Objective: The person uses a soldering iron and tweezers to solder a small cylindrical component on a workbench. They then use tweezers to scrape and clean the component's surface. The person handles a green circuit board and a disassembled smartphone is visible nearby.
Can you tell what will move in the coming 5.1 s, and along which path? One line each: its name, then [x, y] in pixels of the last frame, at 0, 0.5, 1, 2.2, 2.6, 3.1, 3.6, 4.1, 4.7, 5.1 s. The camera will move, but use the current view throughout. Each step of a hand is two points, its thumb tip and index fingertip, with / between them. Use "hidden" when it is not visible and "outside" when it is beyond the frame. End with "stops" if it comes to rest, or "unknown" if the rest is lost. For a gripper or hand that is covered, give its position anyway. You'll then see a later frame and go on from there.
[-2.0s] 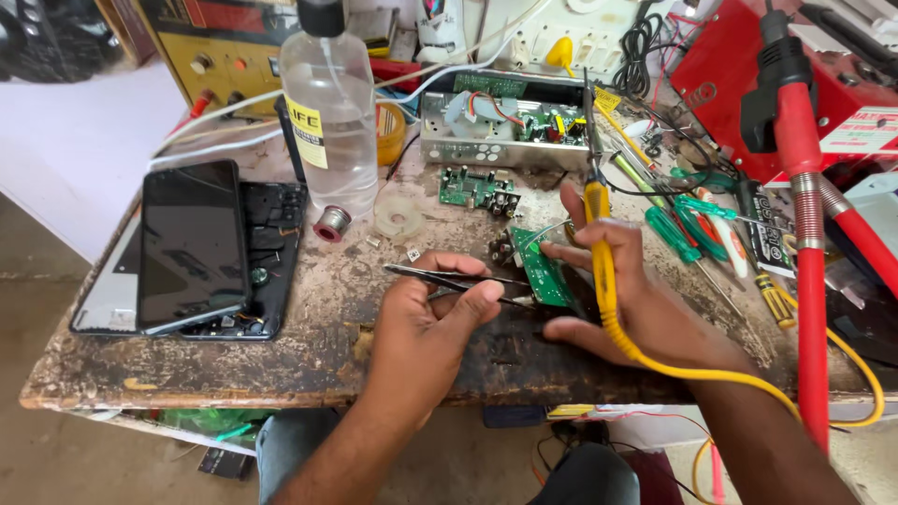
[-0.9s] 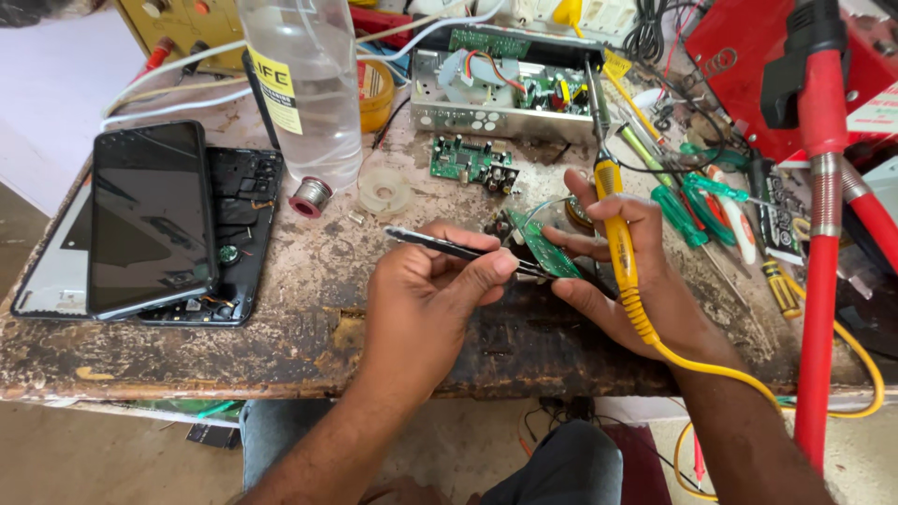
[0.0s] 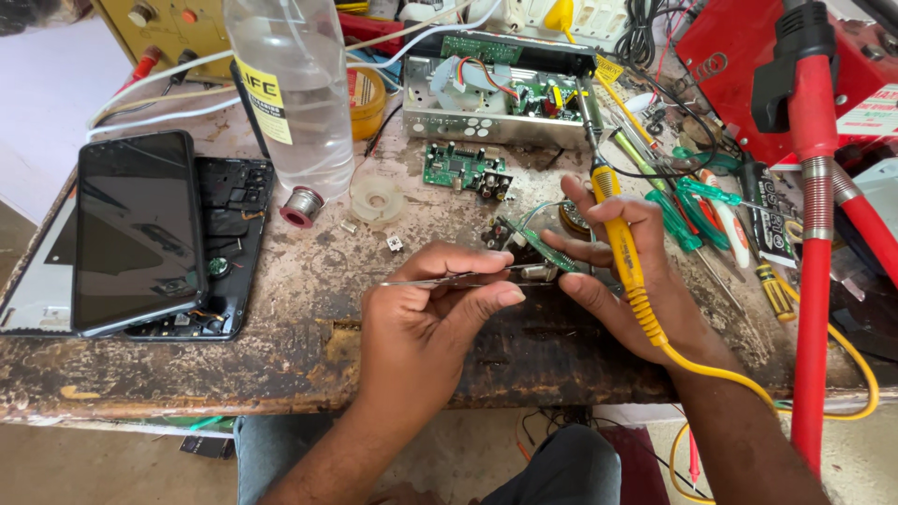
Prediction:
yellow soldering iron: [616, 224] [647, 208] outside outside [827, 329] [830, 290] [807, 292] [811, 296] [817, 295] [827, 287]
black tweezers: [456, 281] [497, 251] [492, 233] [482, 240] [477, 248] [486, 243] [484, 241] [488, 244] [494, 246] [505, 245]
green circuit board with wire: [542, 248] [558, 244] stops
left hand: [507, 293]/[504, 269] [551, 263]/[541, 261] [543, 253]/[529, 253] [533, 258]/[517, 263] [531, 261]/[507, 266] [537, 258]/[514, 267] [535, 258]/[512, 267] [539, 261]/[516, 268] [543, 263]/[525, 270] [550, 264]/[532, 271]
right hand: [566, 279]/[597, 223] [586, 294]/[626, 209] outside outside [887, 342]/[868, 332] [876, 277]/[845, 290] [841, 281]/[800, 294] [846, 285]/[811, 297] [851, 281]/[816, 295] [862, 270]/[825, 282]

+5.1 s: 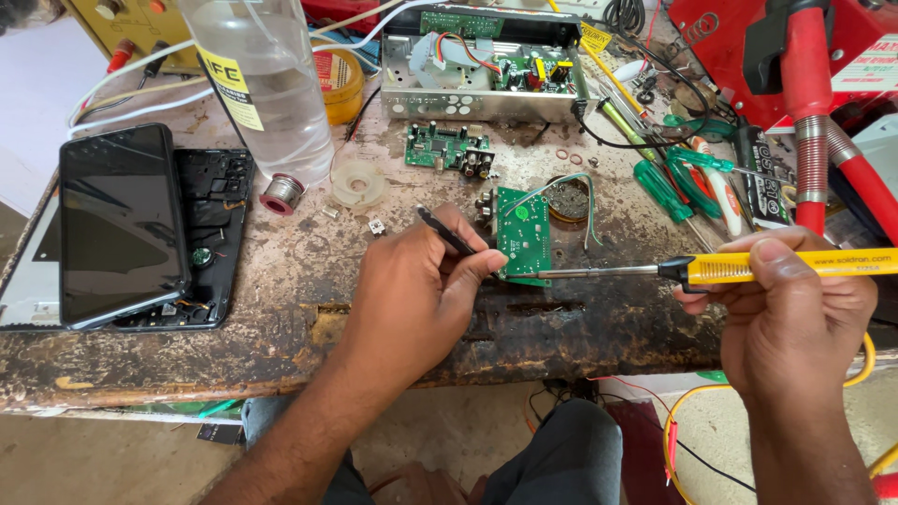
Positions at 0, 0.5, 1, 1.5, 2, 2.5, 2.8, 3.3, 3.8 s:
yellow soldering iron: [738, 267] [738, 263] [729, 259] [730, 255] [728, 256] [722, 244] [725, 248] [722, 249] [724, 269]
black tweezers: [453, 240] [459, 232] [453, 233] [454, 236] [460, 226] [461, 214] [467, 214] [461, 232] [450, 244]
left hand: [493, 255]/[478, 261] [494, 251]/[476, 256] [488, 253]/[471, 257] [498, 251]/[475, 254] [495, 248]/[477, 249] [495, 242]/[477, 243] [497, 242]/[479, 240] [498, 250]/[476, 253] [491, 264]/[470, 260]
right hand: [766, 251]/[737, 261] [767, 244]/[735, 256] [758, 240]/[728, 252] [757, 235]/[730, 251] [762, 234]/[740, 247] [757, 223]/[738, 239] [761, 228]/[744, 247] [749, 228]/[733, 238] [750, 245]/[733, 260]

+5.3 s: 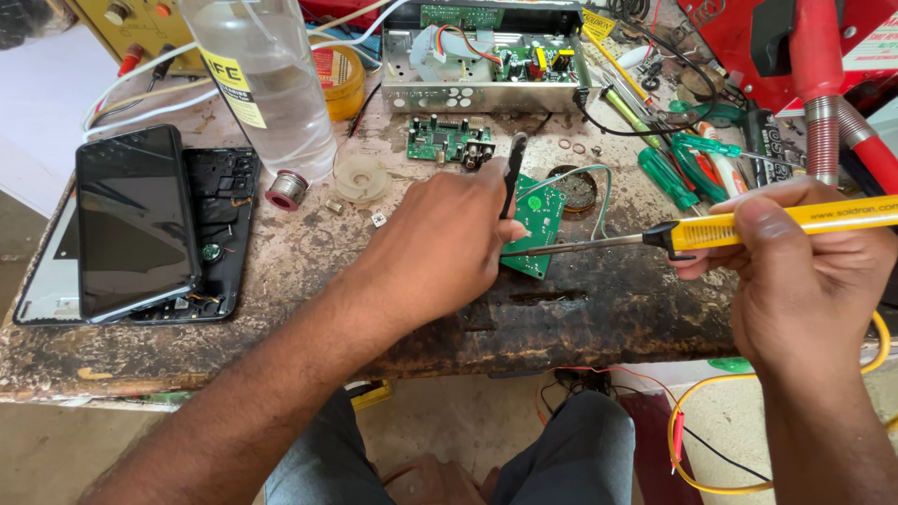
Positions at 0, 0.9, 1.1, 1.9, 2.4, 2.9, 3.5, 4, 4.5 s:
yellow soldering iron: [724, 230] [718, 228] [714, 227] [704, 238] [694, 228] [695, 230] [698, 236] [703, 241] [701, 254]
black tweezers: [511, 189] [501, 188] [497, 190] [495, 189] [492, 181] [484, 185] [494, 181] [502, 183] [472, 200]
left hand: [503, 227]/[488, 202] [501, 233]/[479, 209] [496, 232]/[477, 210] [496, 236]/[471, 213] [496, 229]/[473, 205] [495, 229]/[469, 205] [497, 229]/[470, 205] [505, 233]/[475, 208] [487, 242]/[462, 222]
right hand: [757, 202]/[729, 221] [749, 200]/[726, 214] [740, 196]/[720, 212] [733, 203]/[720, 220] [725, 197]/[711, 219] [727, 196]/[708, 220] [729, 204]/[705, 228] [736, 210]/[707, 233] [731, 236]/[703, 251]

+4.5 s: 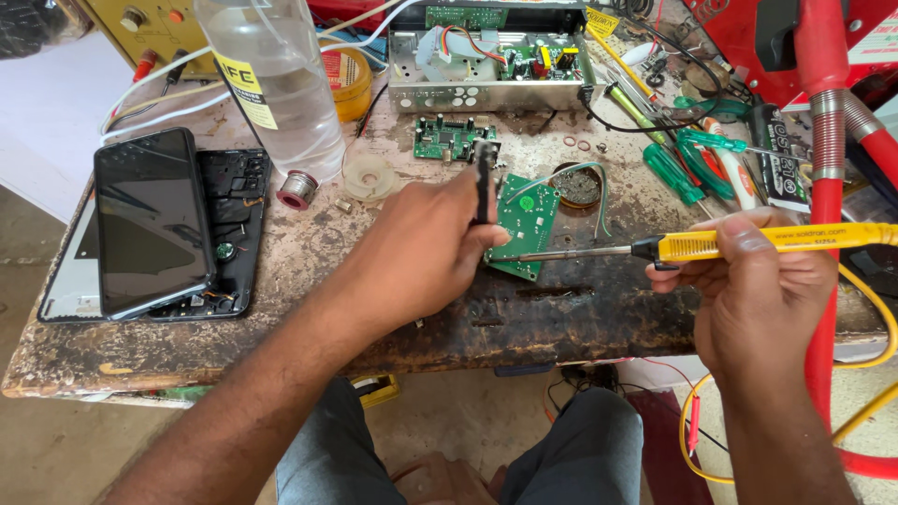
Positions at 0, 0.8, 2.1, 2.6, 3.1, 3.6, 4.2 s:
yellow soldering iron: [707, 244] [696, 242] [678, 239] [670, 223] [677, 227] [823, 215] outside
black tweezers: [484, 194] [449, 201] [454, 194] [439, 208] [410, 192] [382, 177] [326, 131]
left hand: [499, 234]/[475, 215] [484, 233]/[458, 217] [482, 231]/[457, 208] [469, 240]/[447, 227] [491, 249]/[487, 225] [416, 196]/[403, 182] [365, 153]/[332, 125]
right hand: [736, 226]/[709, 241] [723, 224]/[697, 241] [702, 207]/[684, 224] [687, 195]/[680, 200] [691, 198]/[684, 208] [830, 205]/[802, 217] outside

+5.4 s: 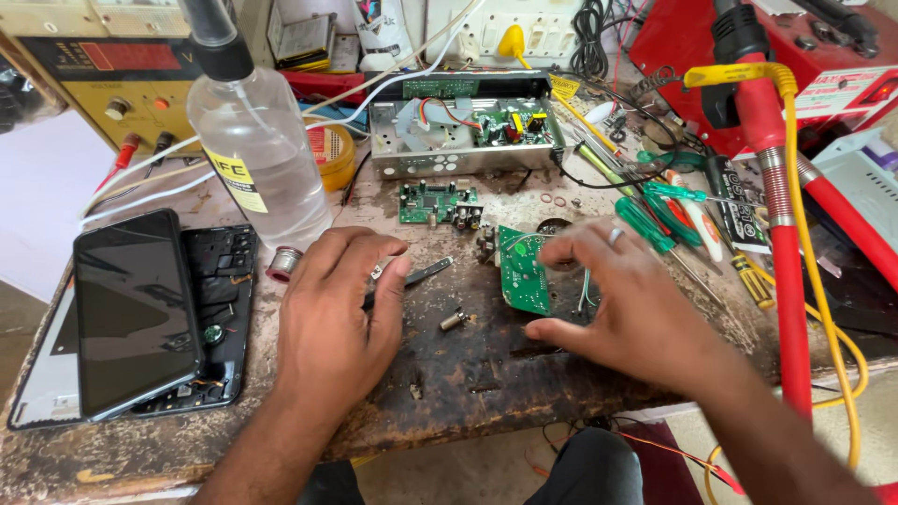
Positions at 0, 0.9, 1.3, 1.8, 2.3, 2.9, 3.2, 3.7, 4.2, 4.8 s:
green circuit board with wire: [523, 269] [566, 242] [564, 243] [565, 247] [566, 244] [554, 241] [528, 198] [517, 201] [510, 196] [489, 213]
left hand: [401, 265]/[394, 247] [541, 275]/[544, 167] [535, 260]/[544, 164] [538, 260]/[550, 164] [536, 251]/[556, 164] [529, 263]/[545, 174] [514, 232]/[498, 170] [462, 171]/[490, 216] [439, 170]/[501, 221] [449, 214]/[458, 143]
right hand: [534, 333]/[542, 254] [628, 267]/[621, 259] [634, 245]/[622, 230] [634, 255]/[629, 237] [638, 254]/[630, 240] [645, 241]/[630, 236] [712, 211]/[712, 202] [601, 215]/[602, 185] [589, 183]/[575, 167] [618, 239]/[604, 250]

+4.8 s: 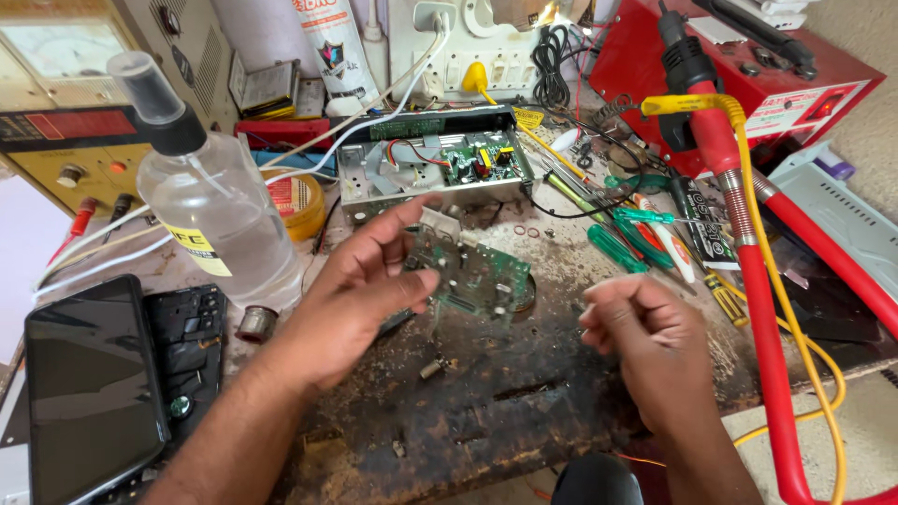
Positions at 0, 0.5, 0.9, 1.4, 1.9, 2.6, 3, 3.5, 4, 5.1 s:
green circuit board with wire: [470, 271] [402, 236] [431, 300] [430, 303] [467, 368] [462, 366] [459, 371] [462, 380] [451, 388] [524, 391]
round flux tin: [522, 292] [521, 255] [517, 256] [517, 256] [517, 256] [517, 256] [517, 256] [517, 256] [517, 256] hidden
left hand: [428, 283]/[432, 204] [353, 242]/[361, 174] [398, 287]/[426, 224] [398, 291]/[434, 228] [449, 353]/[469, 299] [435, 350]/[453, 283] [430, 353]/[452, 288] [434, 366]/[451, 298] [423, 366]/[445, 297] [492, 427]/[502, 421]
right hand: [604, 289]/[591, 299] [509, 302]/[535, 255] [498, 334]/[495, 306] [444, 386]/[466, 347] [544, 369]/[555, 353] [487, 404]/[516, 381] [495, 405]/[529, 393] [502, 416]/[519, 405] [481, 426]/[504, 404] [600, 372]/[584, 372]

